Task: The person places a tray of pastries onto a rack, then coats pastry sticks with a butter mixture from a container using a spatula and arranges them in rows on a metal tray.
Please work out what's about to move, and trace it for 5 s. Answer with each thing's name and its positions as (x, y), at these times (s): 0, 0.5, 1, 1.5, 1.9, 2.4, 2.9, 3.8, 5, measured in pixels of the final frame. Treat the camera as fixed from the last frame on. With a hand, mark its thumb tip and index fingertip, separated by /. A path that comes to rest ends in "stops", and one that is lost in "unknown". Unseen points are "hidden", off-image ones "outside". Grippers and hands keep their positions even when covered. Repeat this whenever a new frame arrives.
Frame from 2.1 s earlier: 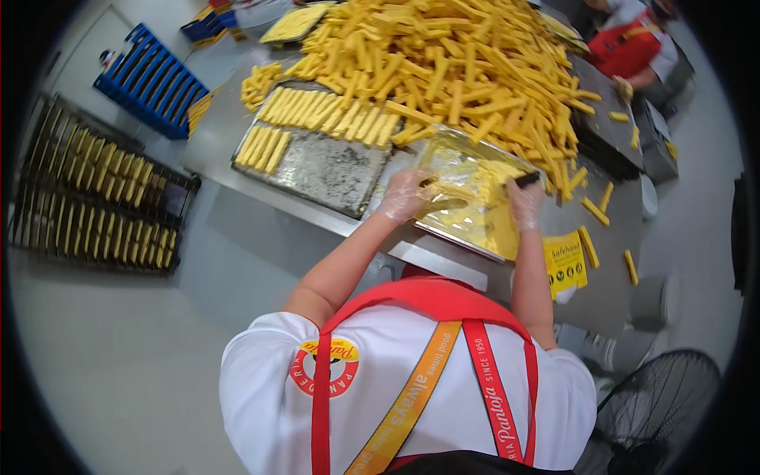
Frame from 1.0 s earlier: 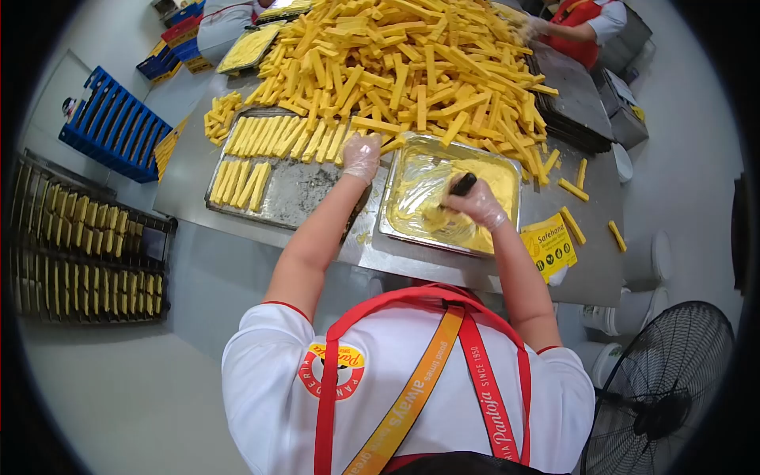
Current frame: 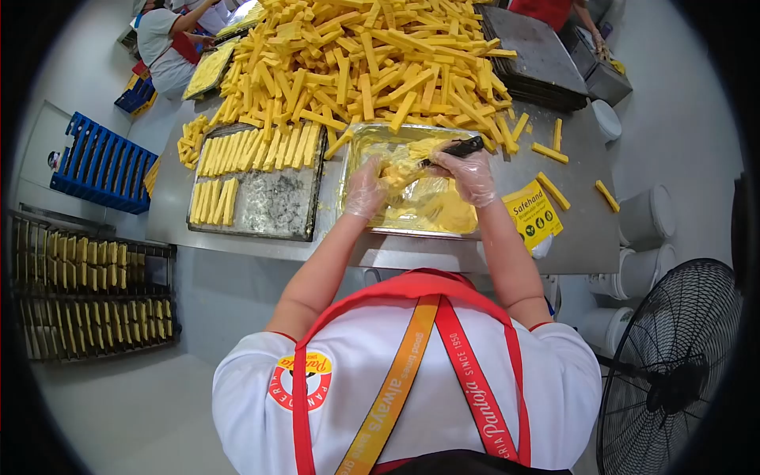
black-handled spatula: (442, 154) (453, 157) (449, 147) (458, 156) (444, 159) (411, 179) (443, 169) (459, 156) (418, 173)
yellow pastry stick: (401, 177) (401, 175) (401, 177) (281, 182) (239, 201) stops
yellow pastry stick: (338, 144) (338, 144) (338, 144) (338, 144) (338, 144) (344, 133) (364, 136) (406, 175) (237, 201)
left hand: (386, 178)/(384, 162) (384, 177)/(381, 164) (388, 183)/(386, 162) (276, 202)/(268, 197) (236, 222)/(227, 220) (338, 148)/(340, 124) (367, 118)/(364, 103) (390, 177)/(391, 163) (242, 219)/(238, 218)
right hand: (439, 153)/(443, 151) (444, 158)/(449, 153) (440, 145)/(443, 145) (446, 155)/(455, 150) (431, 161)/(438, 155) (407, 181)/(410, 173) (439, 176)/(442, 174) (451, 155)/(458, 161) (409, 172)/(420, 173)

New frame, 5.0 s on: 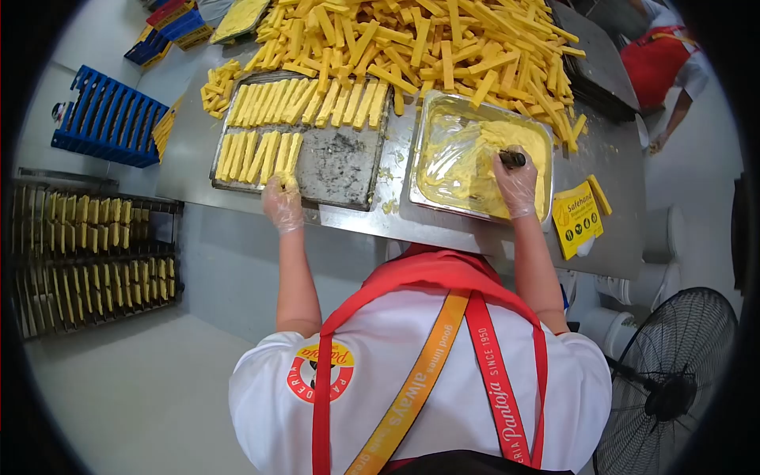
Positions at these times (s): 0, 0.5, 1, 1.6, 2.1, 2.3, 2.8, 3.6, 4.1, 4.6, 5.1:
black-handled spatula: (505, 158) (441, 164) (443, 180) (443, 180) (443, 180) (443, 180) (443, 180) (443, 180) (443, 180) (422, 182) (525, 129)
yellow pastry stick: hidden (561, 322) (561, 322) (561, 322) (561, 322) (559, 323) (558, 325) (518, 225) (426, 163) (422, 126) (461, 150)
left hand: (289, 179)/(283, 177) (300, 156)/(271, 143) (388, 120)/(362, 83) (547, 202)/(562, 176) (561, 228)/(586, 217) (556, 226)/(581, 217) (550, 231)/(580, 225) (498, 226)/(496, 192) (394, 160)/(401, 139) (395, 131)/(392, 114) (443, 158)/(444, 142)
right hand: (496, 155)/(505, 159) (447, 164)/(447, 161) (576, 262)/(580, 257) (552, 337)/(550, 339) (550, 332)/(551, 334) (548, 329)/(549, 333) (549, 333)/(550, 337) (540, 249)/(550, 238) (453, 187)/(460, 166) (433, 185)/(431, 176) (531, 132)/(535, 135)

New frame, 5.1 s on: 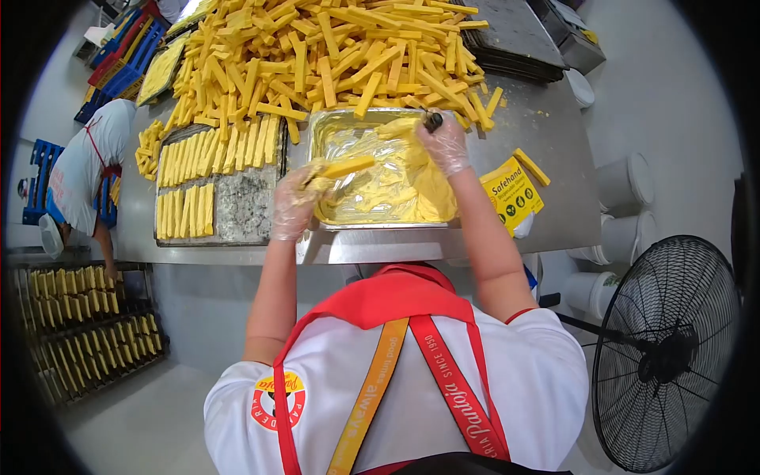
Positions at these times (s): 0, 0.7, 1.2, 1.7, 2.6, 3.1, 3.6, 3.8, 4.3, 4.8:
black-handled spatula: (418, 123) (437, 141) (422, 152) (430, 133) (410, 145) (376, 171) (418, 128) (413, 169) (420, 136) (425, 135)
yellow pastry stick: (344, 167) (376, 163) (373, 162) (375, 168) (217, 207) stops
yellow pastry stick: hidden hidden hidden hidden hidden hidden (236, 98) (324, 132) (367, 155) (368, 161)
left hand: (323, 182)/(322, 165) (351, 179)/(349, 150) (355, 174)/(348, 160) (355, 192)/(357, 170) (220, 230)/(212, 231) (231, 132)/(225, 116) (223, 101)/(219, 93) (306, 147)/(305, 135) (348, 172)/(337, 146) (349, 176)/(343, 159)
right hand: (419, 126)/(425, 127) (430, 146)/(435, 142) (425, 143)/(422, 146) (422, 133)/(426, 135) (394, 151)/(403, 148) (368, 176)/(373, 169) (408, 137)/(418, 132) (404, 170)/(408, 159) (414, 136)/(417, 131) (416, 137)/(420, 135)

